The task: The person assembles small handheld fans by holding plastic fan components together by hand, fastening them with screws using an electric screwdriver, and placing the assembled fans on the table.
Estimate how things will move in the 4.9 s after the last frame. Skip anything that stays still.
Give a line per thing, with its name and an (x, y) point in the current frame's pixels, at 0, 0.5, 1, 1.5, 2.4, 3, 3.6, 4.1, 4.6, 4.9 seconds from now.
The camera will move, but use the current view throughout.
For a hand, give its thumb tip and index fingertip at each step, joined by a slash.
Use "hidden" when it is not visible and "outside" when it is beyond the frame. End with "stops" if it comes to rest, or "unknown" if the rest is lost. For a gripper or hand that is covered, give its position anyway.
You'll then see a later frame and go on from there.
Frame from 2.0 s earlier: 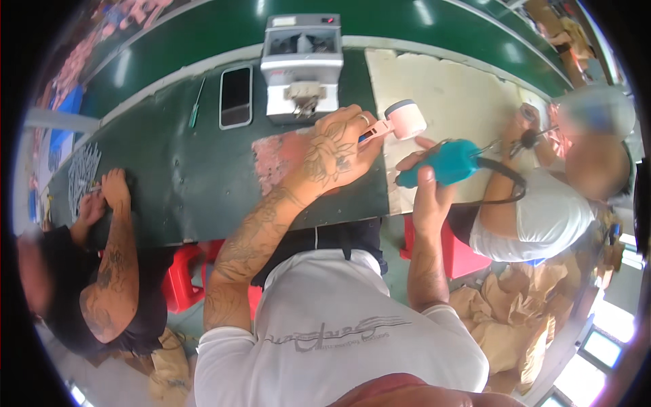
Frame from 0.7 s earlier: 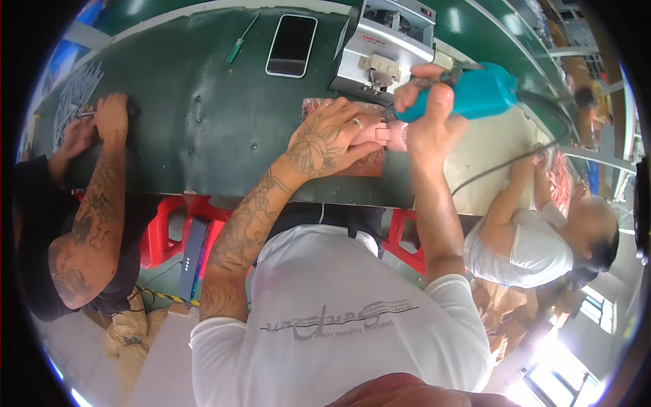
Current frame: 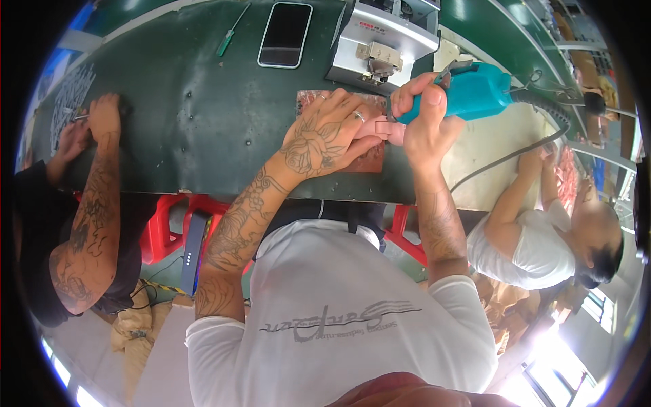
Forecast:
teal electric screwdriver: (463, 95) (474, 64) (479, 100) (475, 133) (537, 135) (487, 78) (485, 95) (470, 103) stops
pink handheld fan: (380, 128) (379, 129) (381, 131) (380, 129) (339, 136) (97, 95) stops
small green-handled screwdriver: (230, 35) (230, 35) (230, 35) (230, 35) (230, 35) (230, 35) (225, 21) (233, 43) (238, 48) (239, 51)
left hand: (374, 142)/(370, 113) (370, 138)/(371, 108) (366, 137)/(373, 111) (364, 137)/(375, 114) (315, 132)/(331, 118) (212, 39)/(202, 30) (226, 23)/(215, 6) (224, 15)/(222, 5) (231, 20)/(235, 7) (234, 21)/(241, 9)
right hand: (426, 85)/(413, 88) (432, 41)/(419, 31) (456, 80)/(426, 67) (450, 117)/(426, 95) (553, 126)/(521, 92) (455, 60)/(458, 56) (456, 96)/(454, 61) (461, 135)/(447, 67) (441, 57)/(420, 56) (437, 55)/(414, 56)

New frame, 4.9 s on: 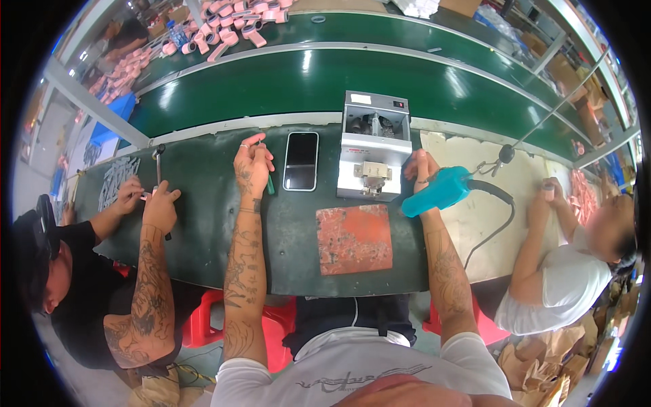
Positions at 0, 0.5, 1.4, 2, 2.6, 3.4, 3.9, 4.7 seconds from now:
small green-handled screwdriver: (267, 175) (268, 178) (270, 177) (273, 179) (272, 181) (272, 181) (272, 181) (261, 156)
right hand: (423, 150)/(407, 157) (419, 150)/(406, 165) (413, 153)/(404, 168) (410, 155)/(403, 166) (409, 156)/(403, 164) (400, 162)/(396, 162) (396, 161)/(396, 162) (414, 162)/(412, 161)

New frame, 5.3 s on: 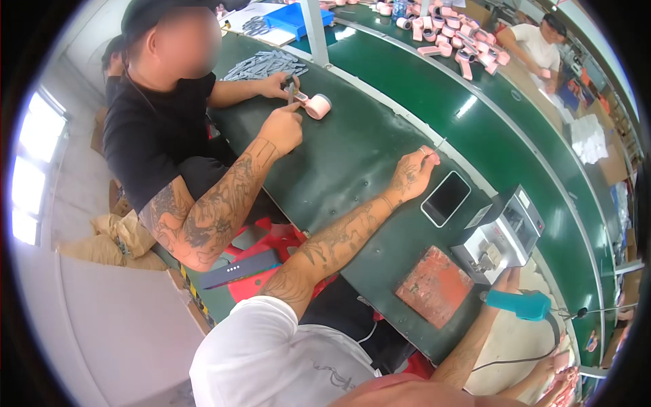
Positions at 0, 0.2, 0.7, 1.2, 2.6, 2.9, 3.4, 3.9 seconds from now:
left hand: (435, 158)/(434, 161) (437, 163)/(436, 166) (438, 163)/(434, 165) (439, 165)/(433, 165) (435, 164)/(431, 167) (436, 166)/(430, 169) (435, 161)/(429, 173) (438, 160)/(432, 183)

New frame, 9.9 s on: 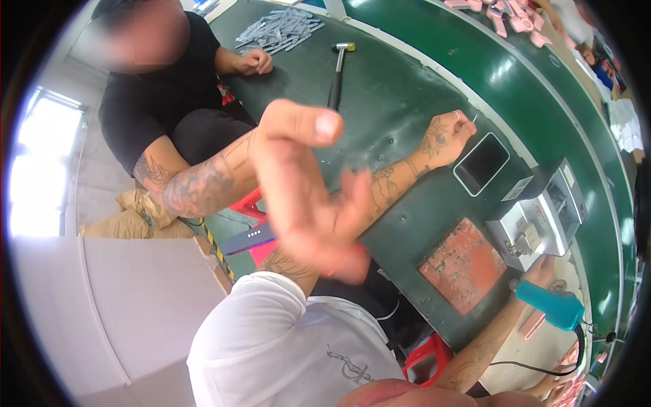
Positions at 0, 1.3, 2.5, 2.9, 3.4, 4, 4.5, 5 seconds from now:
teal electric screwdriver: (551, 304) (551, 304) (551, 304) (532, 345) (515, 397) (529, 381) (580, 265) (570, 289)
small green-handled screwdriver: (471, 122) (465, 121) hidden hidden (453, 153) stops
pink handheld fan: (531, 323) (531, 323) (531, 323) (531, 323) (544, 301) (497, 295) (490, 285) (496, 281)
left hand: (470, 127)/(465, 129) (471, 125)/(467, 130) (466, 138)/(462, 120) (479, 132)/(476, 116) (544, 321)/(547, 286) (490, 290)/(497, 282) (480, 292)/(494, 271) (482, 284)/(494, 262)
right hand: (543, 250)/(548, 241) (545, 250)/(550, 240) (544, 293)/(560, 266) (514, 329)/(534, 316) (501, 379)/(516, 366) (519, 380)/(517, 348) (576, 244)/(565, 223) (564, 264)/(555, 244)

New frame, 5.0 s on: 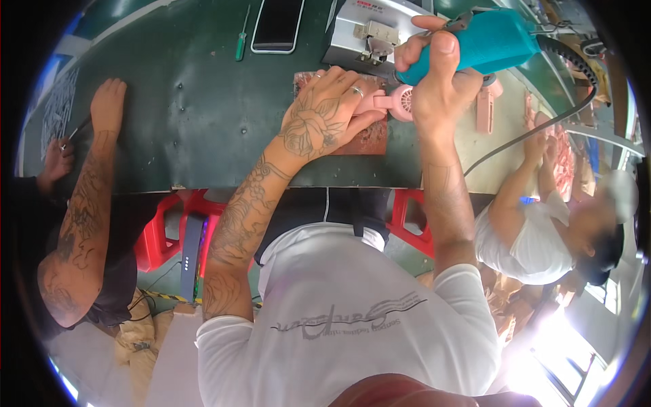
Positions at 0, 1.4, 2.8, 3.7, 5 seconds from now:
teal electric screwdriver: (473, 47) (447, 13) (467, 107) (476, 198) (458, 9)
pink handheld fan: (384, 102) (384, 107) (378, 124) (149, 33) (149, 33)
pink handheld fan: (486, 105) (486, 105) (486, 105) (432, 63) (384, 108)
left hand: (376, 117)/(368, 88) (373, 111)/(370, 89) (362, 123)/(368, 107) (451, 104)/(439, 83) (382, 125)/(374, 98)
right hand: (441, 28)/(414, 23) (411, 1)/(392, 12) (449, 110)/(425, 91) (473, 217)/(449, 172) (450, 4)/outside

